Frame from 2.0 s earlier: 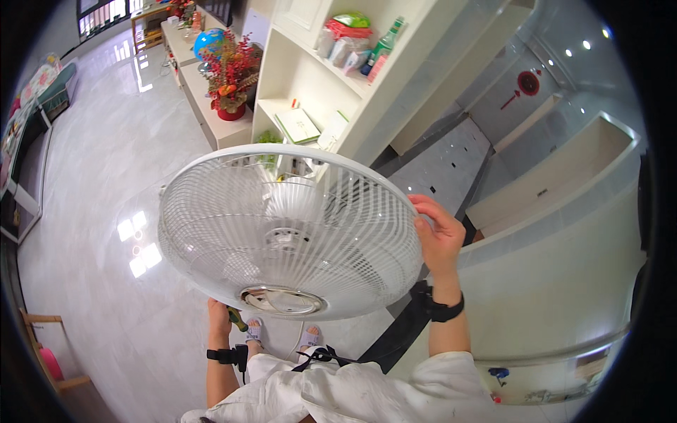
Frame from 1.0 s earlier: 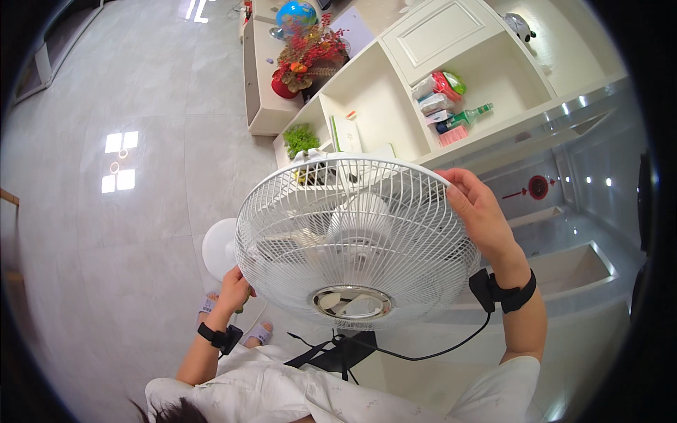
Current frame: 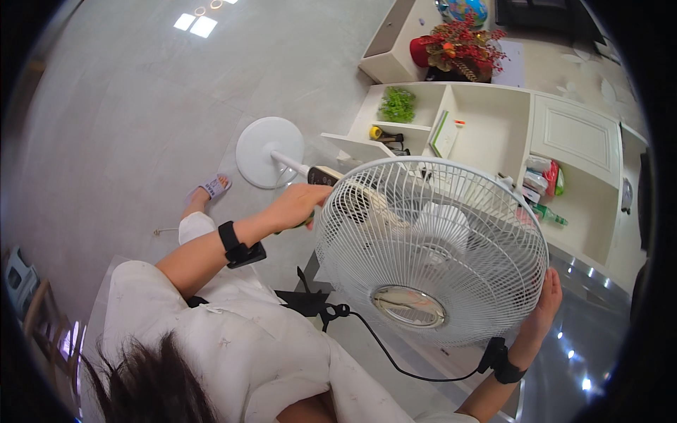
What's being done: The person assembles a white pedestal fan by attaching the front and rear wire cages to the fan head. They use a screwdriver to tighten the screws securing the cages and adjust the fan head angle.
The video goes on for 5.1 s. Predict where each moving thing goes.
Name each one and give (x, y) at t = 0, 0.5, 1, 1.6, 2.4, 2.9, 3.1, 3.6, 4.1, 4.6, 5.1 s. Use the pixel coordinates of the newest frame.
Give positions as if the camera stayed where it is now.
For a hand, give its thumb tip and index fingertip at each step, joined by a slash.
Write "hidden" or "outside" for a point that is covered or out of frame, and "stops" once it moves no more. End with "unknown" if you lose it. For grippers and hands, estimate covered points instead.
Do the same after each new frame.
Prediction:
white pedestal fan with wire cage: (428, 252) (426, 247) (431, 245) (440, 242) (452, 241) (459, 245) (460, 247) (470, 252) (475, 256) (471, 260) (470, 260)
yellow and green screwdriver: (296, 224) hidden hidden hidden hidden hidden (427, 152) (458, 165) (457, 164) (458, 164) (471, 155)
left hand: (333, 193)/(342, 192) (346, 179)/(356, 174) (352, 176)/(367, 167) (393, 171)/(393, 163) (466, 182)/(448, 171) (482, 200)/(472, 179) (488, 206)/(479, 184) (493, 214)/(487, 195) (487, 218)/(486, 201) (482, 222)/(485, 210) (497, 238)/(490, 214)
right hand: (548, 271)/(540, 269) (552, 270)/(542, 270) (550, 271)/(540, 269) (545, 274)/(540, 275) (540, 275)/(535, 276) (538, 277)/(535, 280) (537, 277)/(535, 280) (535, 278)/(534, 283) (528, 281)/(532, 288) (530, 285)/(531, 291) (531, 287)/(530, 290)

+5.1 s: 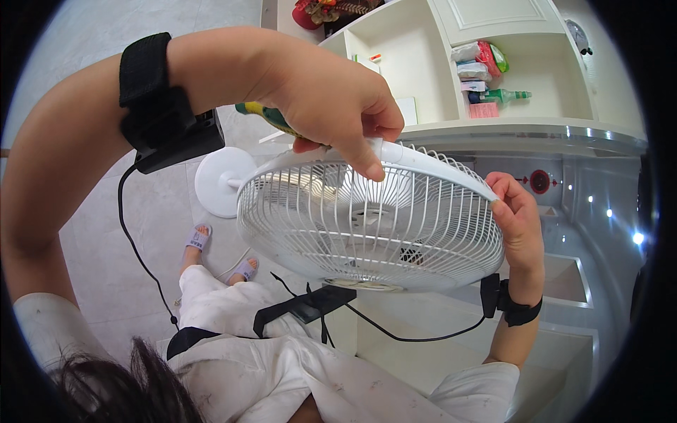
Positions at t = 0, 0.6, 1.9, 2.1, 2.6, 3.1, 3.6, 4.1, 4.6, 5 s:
white pedestal fan with wire cage: (370, 217) (382, 218) (344, 242) (343, 239) (342, 240) (344, 230) (340, 229) (341, 228) (348, 229) (347, 233)
yellow and green screwdriver: (279, 119) (282, 113) (294, 146) (274, 153) (272, 158) (272, 157) (240, 165) hidden hidden hidden
left hand: (373, 184)/(355, 159) (368, 183)/(355, 161) (363, 207)/(355, 172) (343, 205)/(330, 170) (342, 214)/(321, 181) (351, 175)/(335, 164) (354, 161)/(343, 158) (351, 183)/(342, 156) (376, 170)/(368, 154) (372, 184)/(370, 162)
right hand: (488, 204)/(496, 205) (454, 234)/(487, 177) (399, 206)/(435, 187) (396, 206)/(432, 187) (398, 212)/(434, 192) (405, 188)/(417, 163) (403, 186)/(408, 163) (400, 190)/(409, 157) (383, 212)/(408, 169) (388, 211)/(409, 176)

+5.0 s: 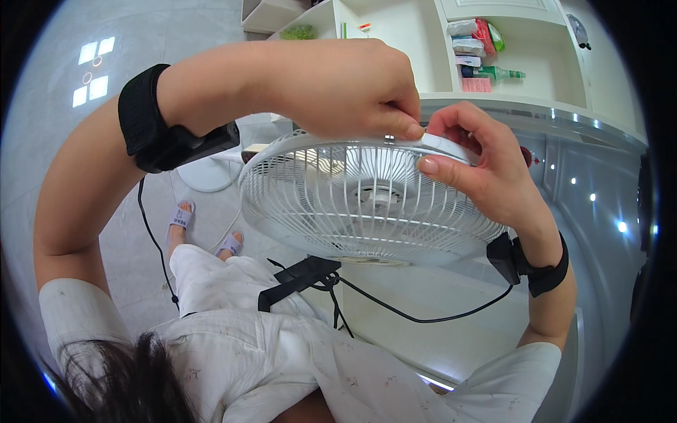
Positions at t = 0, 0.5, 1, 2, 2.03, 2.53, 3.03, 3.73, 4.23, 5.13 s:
white pedestal fan with wire cage: (374, 196) (373, 202) (379, 210) (483, 222) (484, 224) (493, 253) (383, 208) (146, 116) (343, 205) (403, 164)
yellow and green screwdriver: hidden (258, 142) (223, 110) (391, 27) (397, 31) hidden hidden hidden hidden (88, 296)
left hand: (404, 144)/(396, 123) (364, 192)/(362, 117) (352, 200)/(373, 109) (450, 209)/(462, 139) (447, 210)/(463, 140) (499, 187)/(494, 158) (506, 142)/(487, 118) unknown
right hand: (420, 172)/(435, 139) (415, 196)/(443, 128) (416, 201)/(443, 129) (473, 223)/(503, 182) (474, 225)/(504, 183) (481, 246)/(480, 227) (448, 258)/(449, 238) (365, 245)/(356, 217) (327, 247)/(324, 224) (160, 265)/(162, 222)

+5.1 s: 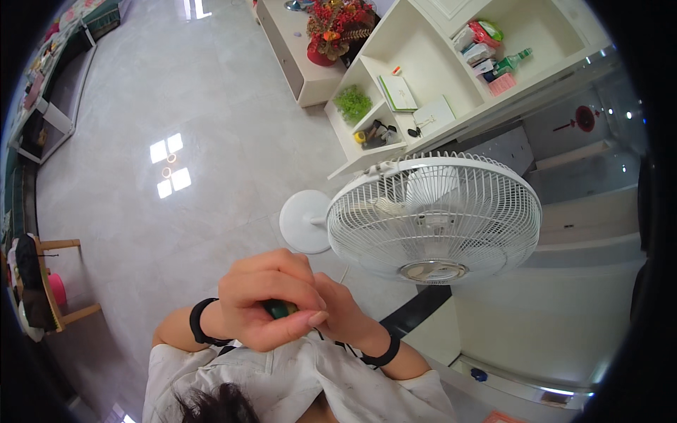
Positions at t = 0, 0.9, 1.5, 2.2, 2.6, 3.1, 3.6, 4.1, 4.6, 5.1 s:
white pedestal fan with wire cage: (434, 217) (434, 217) (434, 217) (434, 217) (456, 196) (469, 170) (469, 177) (455, 191) (457, 193) (440, 193)
yellow and green screwdriver: (282, 309) (292, 170) (432, 17) (447, 66) (460, 72) (489, 116) (501, 143) (511, 136) (509, 161) (513, 157)
left hand: (317, 312)/(310, 307) (280, 179)/(317, 152) outside (490, 44)/(500, 62) (499, 57)/(512, 80) (537, 78)/(548, 106) (557, 110)/(563, 145) (544, 121)/(569, 128) (572, 131)/(577, 170) (553, 120)/(562, 163)
right hand: (294, 309)/(295, 285) (278, 196)/(300, 176) (275, 208)/(279, 210) (355, 191)/(338, 211) (334, 204)/(344, 202) (208, 234)/(212, 240) (364, 190)/(355, 212) (368, 192)/(358, 211) stops

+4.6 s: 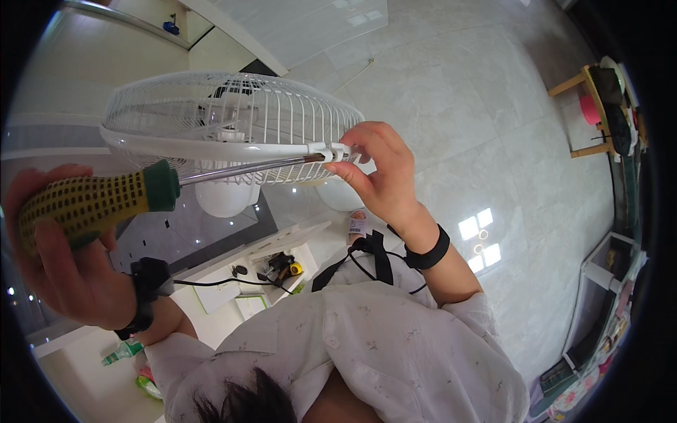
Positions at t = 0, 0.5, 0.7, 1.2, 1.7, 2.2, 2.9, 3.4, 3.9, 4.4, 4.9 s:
white pedestal fan with wire cage: (233, 133) (261, 134) (258, 137) (251, 146) (253, 141) (254, 137) (244, 143) (241, 146) (236, 139) (227, 142) (229, 143)
yellow and green screwdriver: (137, 191) (130, 193) (131, 184) (134, 186) (131, 180) (132, 183) (140, 190) (138, 177) (143, 170) (143, 180) (142, 148)
left hand: (32, 225)/(39, 164) (56, 246)/(55, 173) (68, 207)/(67, 171) (77, 196)/(78, 159) (77, 213)/(71, 163) (61, 192)/(65, 163) (92, 215)/(92, 177) (87, 198)/(87, 158) (87, 216)/(90, 157) (106, 201)/(98, 179) (61, 147)/(85, 133)

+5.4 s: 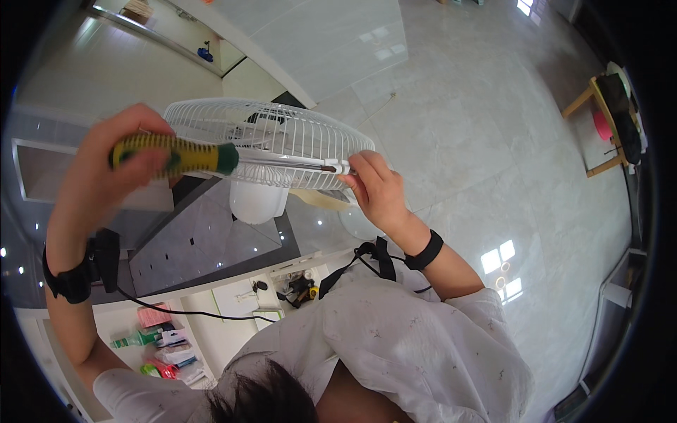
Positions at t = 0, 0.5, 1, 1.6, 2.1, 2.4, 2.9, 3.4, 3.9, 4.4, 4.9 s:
yellow and green screwdriver: (209, 158) (206, 160) (204, 164) (206, 162) (207, 152) (212, 160) (208, 161) (216, 174) (203, 169) (216, 177) (206, 159)
left hand: (159, 140)/(163, 143) (158, 161)/(168, 137) (164, 185)/(165, 153) (188, 161)/(180, 137) (169, 151)/(162, 146) (180, 143)/(171, 140) (155, 123)/(159, 153) (183, 181)/(183, 157) (162, 131)/(167, 160) (184, 192)/(186, 170) (156, 122)/(167, 151)

